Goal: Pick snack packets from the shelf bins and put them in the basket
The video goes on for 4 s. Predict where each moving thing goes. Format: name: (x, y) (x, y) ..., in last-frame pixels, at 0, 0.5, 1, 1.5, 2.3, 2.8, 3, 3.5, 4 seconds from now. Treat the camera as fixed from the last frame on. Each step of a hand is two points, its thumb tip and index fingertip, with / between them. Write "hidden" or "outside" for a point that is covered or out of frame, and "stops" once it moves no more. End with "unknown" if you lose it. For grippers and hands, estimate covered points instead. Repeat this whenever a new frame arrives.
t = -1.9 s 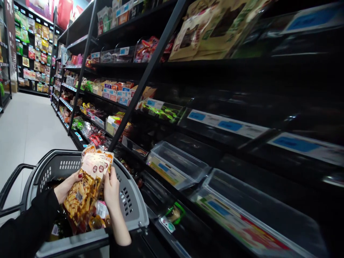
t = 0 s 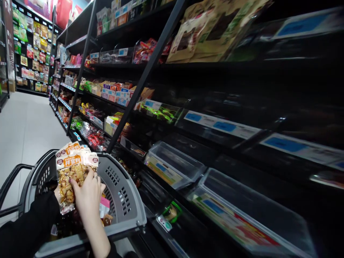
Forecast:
stack of orange-topped snack packets: (74, 174) (83, 179) (81, 177) (85, 186) (83, 177) (75, 163) (76, 163) (81, 174) (81, 171)
right hand: (74, 178)/(86, 171) (138, 181)/(148, 181) (141, 170)/(139, 173) (107, 166)/(104, 169) (93, 173)/(97, 179) (87, 175)/(84, 177) (73, 179)/(70, 175) (93, 176)/(99, 174) (135, 179)/(127, 177)

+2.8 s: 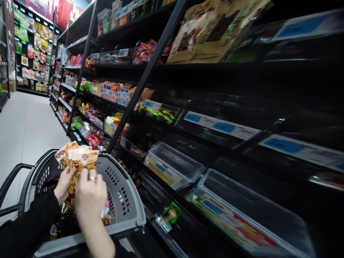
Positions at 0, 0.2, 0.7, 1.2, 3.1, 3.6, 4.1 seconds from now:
stack of orange-topped snack packets: (75, 163) (76, 164) (81, 174) (81, 172) (90, 183) (91, 182) (86, 184)
left hand: (79, 168)/(77, 165) (77, 169)/(75, 165) (78, 167)/(76, 163) (77, 167)/(78, 163) (87, 173)/(85, 169) (92, 175)/(92, 164) (86, 175)/(86, 169)
right hand: (87, 175)/(84, 177) (73, 179)/(70, 175) (93, 177)/(99, 174) (135, 180)/(127, 178) (105, 169)/(96, 167) (105, 168)/(95, 164) (103, 165)/(99, 164)

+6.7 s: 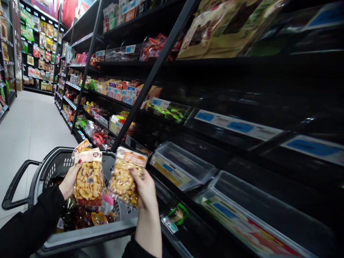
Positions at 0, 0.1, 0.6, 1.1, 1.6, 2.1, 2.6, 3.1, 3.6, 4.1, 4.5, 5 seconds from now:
stack of orange-topped snack packets: (89, 176) (88, 176) (88, 177) (90, 183) (88, 180) (89, 176) (84, 168) (85, 175) (84, 168) (88, 173) (89, 173) (89, 180)
left hand: (83, 163)/(87, 163) (81, 163)/(88, 163) (81, 163)/(90, 164) (87, 167)/(93, 169) (86, 165)/(87, 166) (85, 164)/(85, 164) (87, 166)/(85, 165) (87, 167)/(85, 164) (87, 167)/(85, 164) (83, 163)/(85, 162) (82, 163)/(90, 163) (84, 166)/(90, 164)
right hand: (129, 169)/(128, 164) (141, 166)/(139, 164) (109, 161)/(105, 160) unknown

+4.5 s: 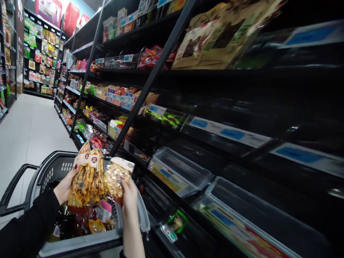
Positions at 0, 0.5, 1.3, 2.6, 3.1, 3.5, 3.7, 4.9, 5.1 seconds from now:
stack of orange-topped snack packets: (88, 178) (88, 185) (87, 181) (87, 179) (88, 182) (89, 186) (90, 184) (85, 173) (82, 169)
left hand: (81, 167)/(89, 167) (83, 170)/(89, 169) (85, 170)/(85, 169) (83, 168)/(83, 166) (83, 170)/(85, 166) (86, 172)/(89, 168) (87, 172)/(88, 168) unknown
right hand: (122, 179)/(122, 175) (108, 174)/(102, 169) (97, 179)/(102, 182) (137, 177)/(139, 178) (106, 175)/(103, 173) (105, 174)/(99, 171) (109, 176)/(109, 172) (72, 184)/(70, 179) (79, 184)/(76, 184)

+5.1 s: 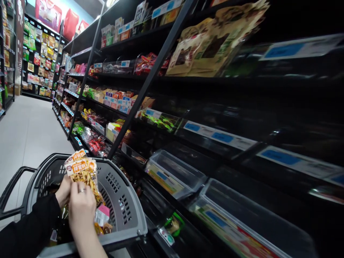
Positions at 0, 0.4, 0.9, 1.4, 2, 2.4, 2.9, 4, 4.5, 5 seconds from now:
stack of orange-topped snack packets: (81, 172) (86, 181) (86, 184) (86, 174) (86, 184) (83, 187) (80, 183) (81, 192) (81, 189) (78, 174)
orange-topped snack packet: hidden hidden hidden hidden hidden hidden hidden hidden (107, 169) (82, 176)
left hand: (80, 175)/(81, 172) (82, 173)/(82, 165) (85, 177)/(80, 160) (86, 179)/(85, 165) (84, 175)/(83, 167) (82, 178)/(83, 172) (79, 174)/(84, 174) (88, 179)/(87, 173) (84, 174)/(84, 174) (81, 178)/(81, 174)
right hand: (77, 186)/(74, 186) (133, 184)/(138, 189) (114, 181)/(110, 180) (92, 191)/(91, 179) (90, 187)/(100, 177) (93, 189)/(98, 179) (130, 187)/(130, 182) (87, 176)/(95, 171) (114, 169)/(112, 169) (73, 194)/(72, 188)

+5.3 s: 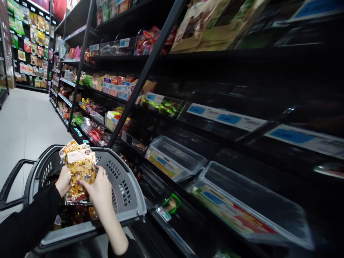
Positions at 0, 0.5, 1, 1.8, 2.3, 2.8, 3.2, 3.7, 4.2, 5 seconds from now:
stack of orange-topped snack packets: (78, 171) (80, 173) (74, 162) (79, 172) (81, 175) (82, 178) (81, 178) (81, 178) (77, 170) (80, 175)
orange-topped snack packet: (82, 172) (112, 161) (81, 169) (108, 182) (105, 195) (105, 195) (105, 195) (105, 195) (105, 195) hidden
orange-topped snack packet: hidden hidden hidden hidden hidden (90, 149) (131, 167) (117, 168) (82, 167) (103, 187)
left hand: (81, 167)/(80, 165) (79, 161)/(78, 160) (76, 164)/(76, 163) (77, 160)/(75, 159) (80, 161)/(79, 161) (82, 164)/(83, 165) stops
right hand: (81, 181)/(94, 168) (110, 169)/(110, 170) (80, 182)/(77, 173) (109, 173)/(110, 175) (100, 156)/(101, 156) (94, 154)/(98, 154) (123, 173)/(125, 168) (123, 183)/(125, 175) (74, 184)/(73, 176) (118, 176)/(117, 177)

